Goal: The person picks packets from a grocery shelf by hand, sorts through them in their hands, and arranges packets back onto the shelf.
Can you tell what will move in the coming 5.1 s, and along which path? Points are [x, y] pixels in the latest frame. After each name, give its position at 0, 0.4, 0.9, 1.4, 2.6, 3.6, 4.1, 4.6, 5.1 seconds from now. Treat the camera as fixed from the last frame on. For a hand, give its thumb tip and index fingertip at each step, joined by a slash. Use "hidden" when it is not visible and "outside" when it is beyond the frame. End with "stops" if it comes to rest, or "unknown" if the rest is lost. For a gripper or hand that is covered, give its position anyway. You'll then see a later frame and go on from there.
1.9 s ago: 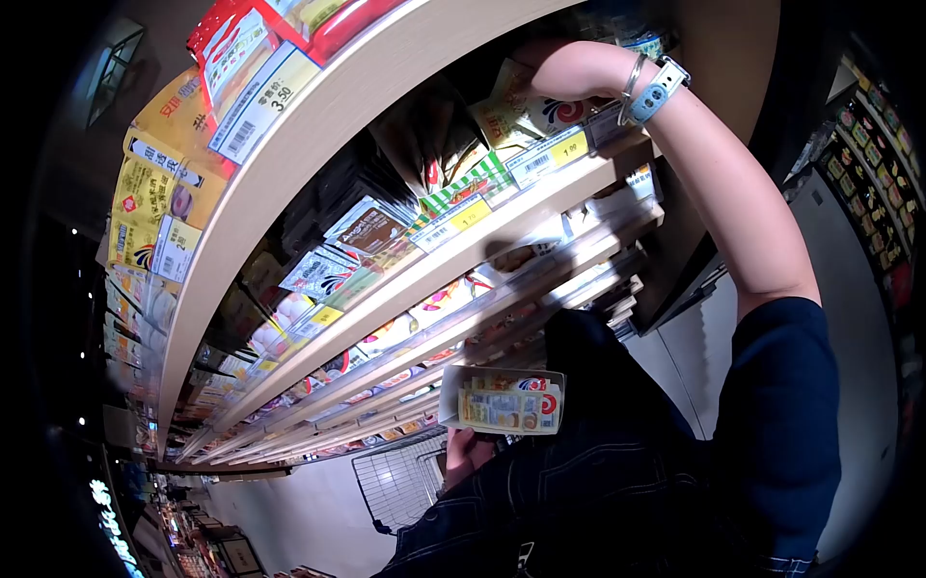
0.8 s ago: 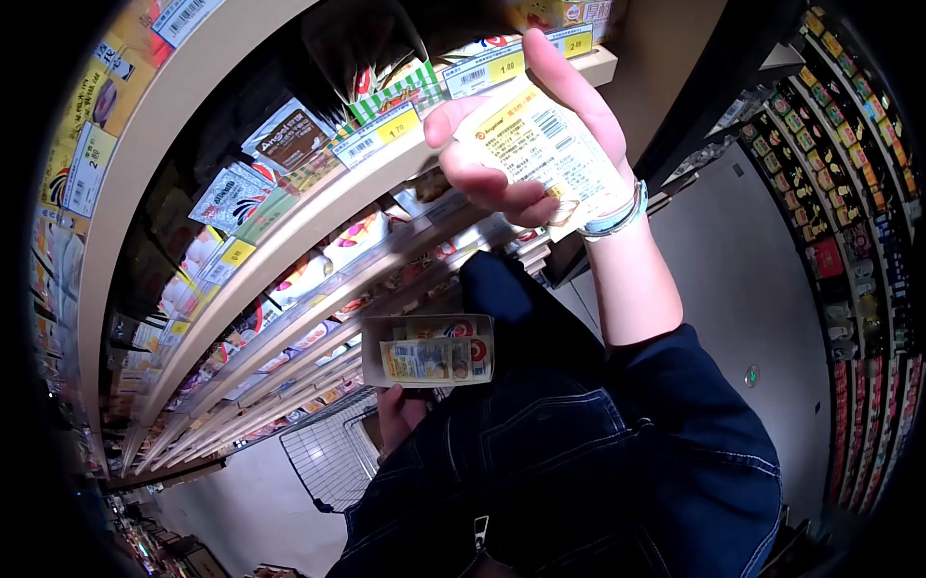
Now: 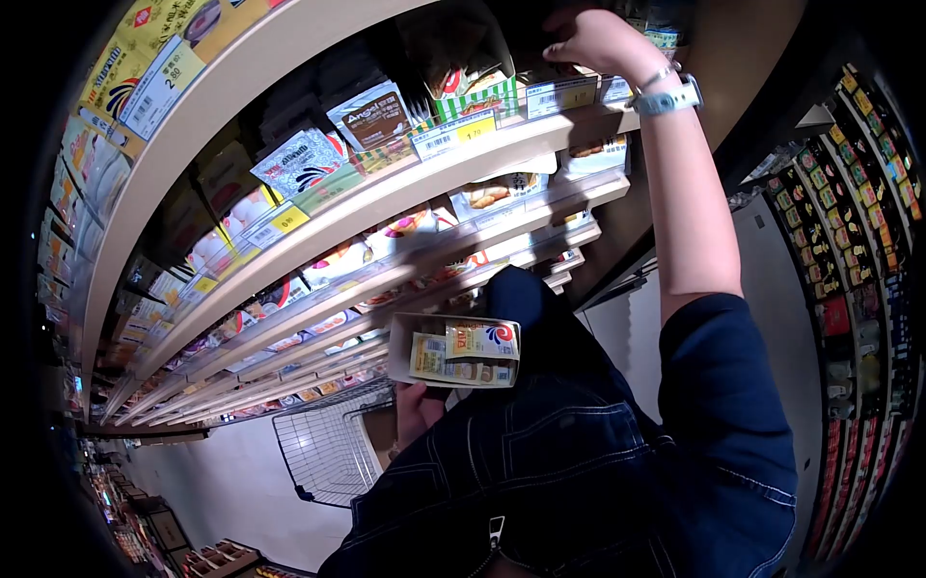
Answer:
small cardboard display box: [454, 351] [451, 354] [450, 359] [449, 358] hidden [449, 341] [445, 311] [500, 271] [612, 59]
yellow yeast packet: hidden [555, 29] [564, 85] [492, 169] hidden [435, 340] hidden hidden hidden
yellow yeast packet: hidden hidden hidden hidden [556, 53] [431, 300] [424, 332] [491, 286] [627, 40]
right hand: [547, 56]/[547, 29] [574, 34]/[566, 15] [595, 83]/[558, 23] [517, 172]/[468, 111] [600, 50]/[571, 34] [475, 267]/[424, 215] [467, 332]/[445, 315] [531, 359]/[551, 273] [634, 108]/[684, 68]

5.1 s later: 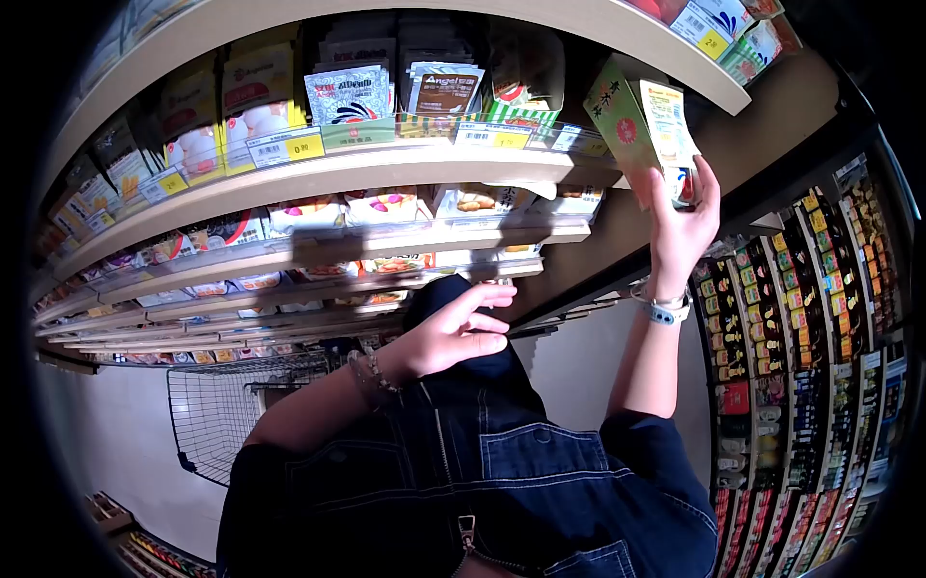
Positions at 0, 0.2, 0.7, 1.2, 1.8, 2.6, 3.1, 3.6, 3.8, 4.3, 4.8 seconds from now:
small cardboard display box: [642, 130] [614, 97] [599, 103] [588, 113] stops
left hand: [499, 341]/[509, 291] [458, 363]/[469, 331] [357, 398]/[339, 366] [361, 417]/[362, 394] [360, 419]/[366, 410] stops
right hand: [651, 172]/[695, 157] [614, 109]/[659, 105] [609, 105]/[641, 101] [763, 153]/[812, 191] [757, 151]/[807, 180] [747, 145]/[795, 162] [760, 159]/[800, 179] [756, 141]/[815, 183] [756, 141]/[813, 181] [763, 156]/[800, 180] [767, 157]/[783, 188]

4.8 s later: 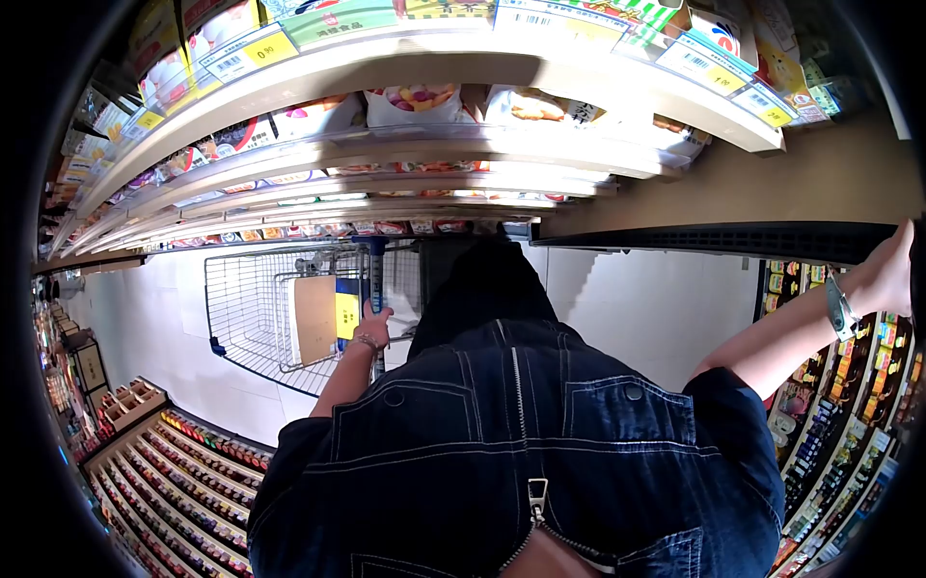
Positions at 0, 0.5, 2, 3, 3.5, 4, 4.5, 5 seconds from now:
stack of yellow yeast packets: hidden hidden outside [626, 261] [520, 276] [504, 287] [536, 296] [541, 296]
left hand: [383, 328]/[391, 313] [382, 333]/[390, 313] [419, 295]/[420, 270] [499, 306]/[533, 256] [510, 279]/[512, 223] [502, 288]/[496, 240] [522, 299]/[533, 263] [500, 287]/[517, 266]

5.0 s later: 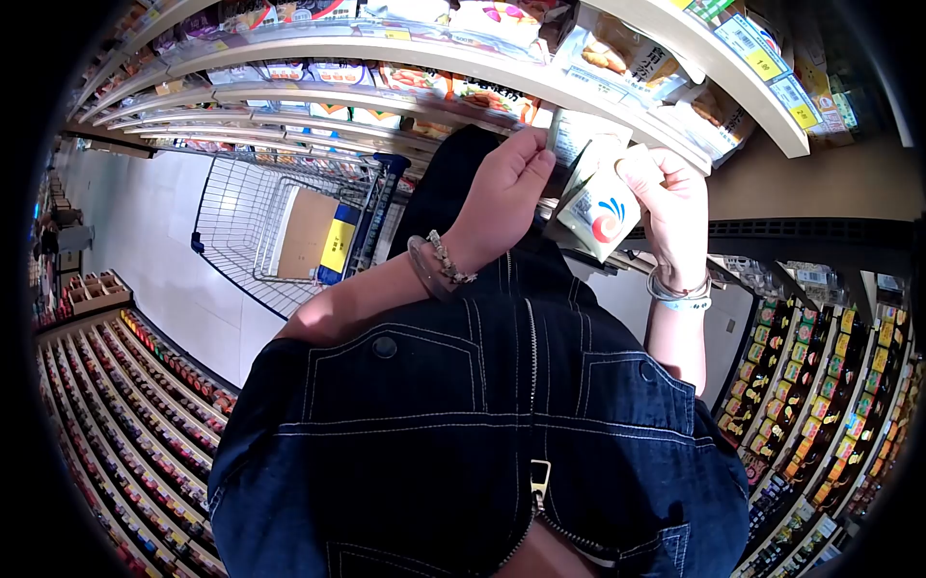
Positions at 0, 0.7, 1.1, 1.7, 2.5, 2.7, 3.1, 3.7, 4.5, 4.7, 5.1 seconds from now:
stack of yellow yeast packets: [587, 181] [591, 213] [540, 240] [519, 233] [517, 219] [514, 232] [515, 233] [513, 242] [507, 234] [508, 240] [496, 231]
yellow yeast packet: hidden hidden outside outside [522, 209] [516, 228] [515, 240] [509, 246] hidden hidden hidden
yellow yeast packet: hidden hidden hidden hidden hidden outside outside outside [513, 239] [511, 247] [497, 237]
left hand: [551, 156]/[569, 149] [559, 192]/[574, 191] [522, 245]/[560, 241] [505, 265]/[564, 225] [507, 209]/[555, 204] [514, 255]/[547, 229] [518, 273]/[564, 209] [507, 267]/[535, 233] [512, 252]/[519, 214] [514, 264]/[513, 218] [504, 254]/[503, 210]
right hand: [622, 166]/[621, 162] [608, 168]/[599, 166] [549, 210]/[568, 201] outside [537, 196]/[529, 160] [517, 207]/[514, 183] outside outside [547, 225]/[561, 202] [721, 16]/outside outside

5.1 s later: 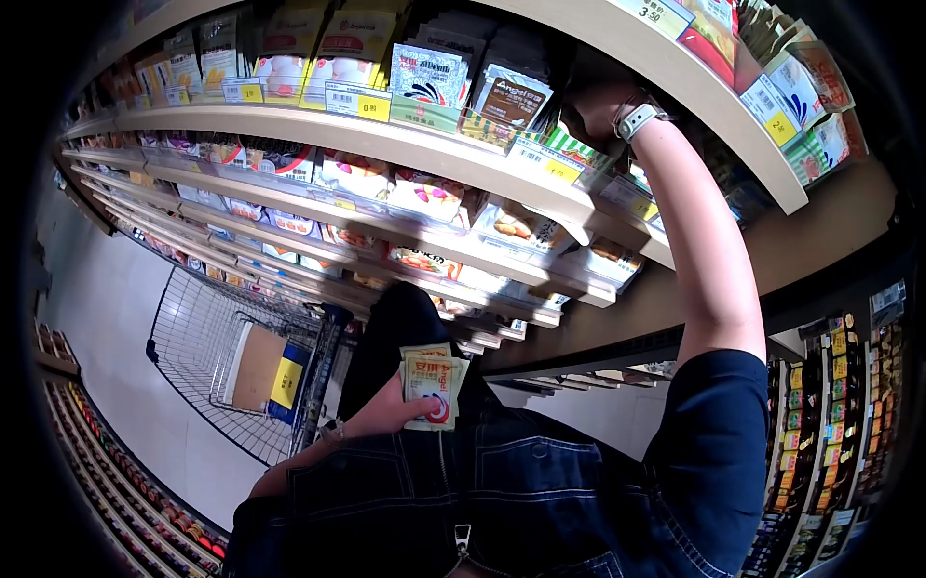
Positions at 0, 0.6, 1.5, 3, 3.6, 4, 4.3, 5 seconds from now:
stack of yellow yeast packets: [430, 387] [435, 380] [434, 380] [414, 304] [487, 288] [510, 411] [499, 446] [493, 438]
yellow yeast packet: [431, 393] [433, 386] [433, 385] [415, 312] hidden hidden hidden hidden
left hand: [437, 406]/[435, 369] [440, 396]/[440, 366] [438, 395]/[440, 366] [428, 325]/[426, 284] [500, 324]/[478, 260] [497, 401]/[505, 374] [486, 460]/[500, 406] [491, 460]/[504, 391]
right hand: [596, 118]/[567, 100] [585, 102]/[571, 87] [597, 101]/[575, 87] [601, 99]/[575, 77] [504, 309]/[516, 242] [584, 375]/[518, 326] [536, 443]/[511, 415] [553, 410]/[523, 344]

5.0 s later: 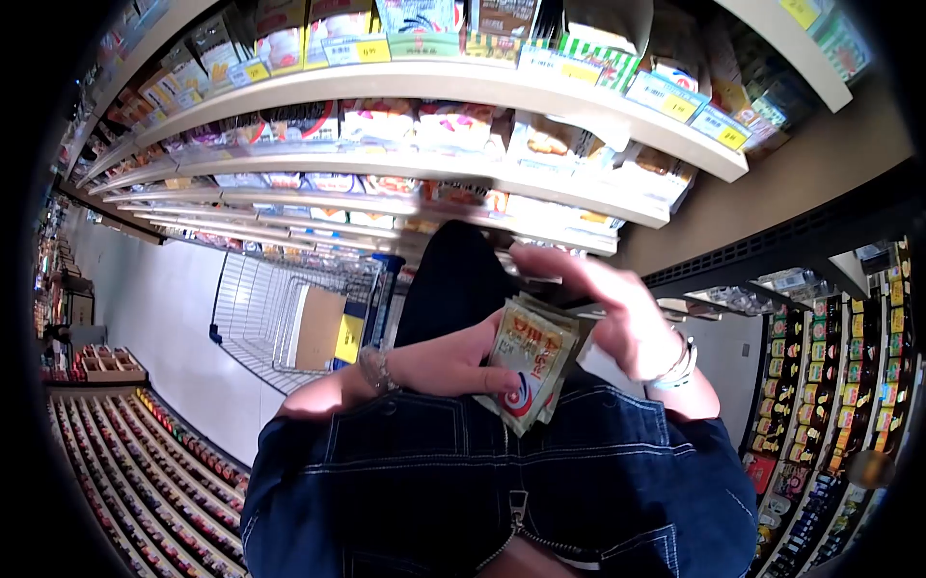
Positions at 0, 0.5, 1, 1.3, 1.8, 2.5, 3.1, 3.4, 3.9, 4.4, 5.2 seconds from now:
stack of yellow yeast packets: [528, 364] [576, 184] [623, 105] [636, 36] outside outside hidden hidden hidden hidden hidden
bunch of yellow yeast packets: [599, 38] [599, 38] hidden hidden hidden hidden hidden [598, 26] [600, 30] [631, 31] [518, 238]
left hand: [521, 387]/[542, 312] [552, 219]/[546, 127] [604, 141]/outside [606, 98]/outside [612, 97]/[611, 45] [610, 96]/[603, 52] [606, 118]/[614, 58] [625, 160]/[645, 103] [618, 168]/[640, 107] [574, 163]/[579, 139] [502, 237]/[528, 224]
right hand: [582, 322]/[543, 247] [588, 199]/[594, 157] [610, 144]/[604, 81] [637, 63]/[643, 23] outside outside outside [565, 1]/outside [575, 19]/outside [636, 5]/outside [580, 254]/[577, 239]

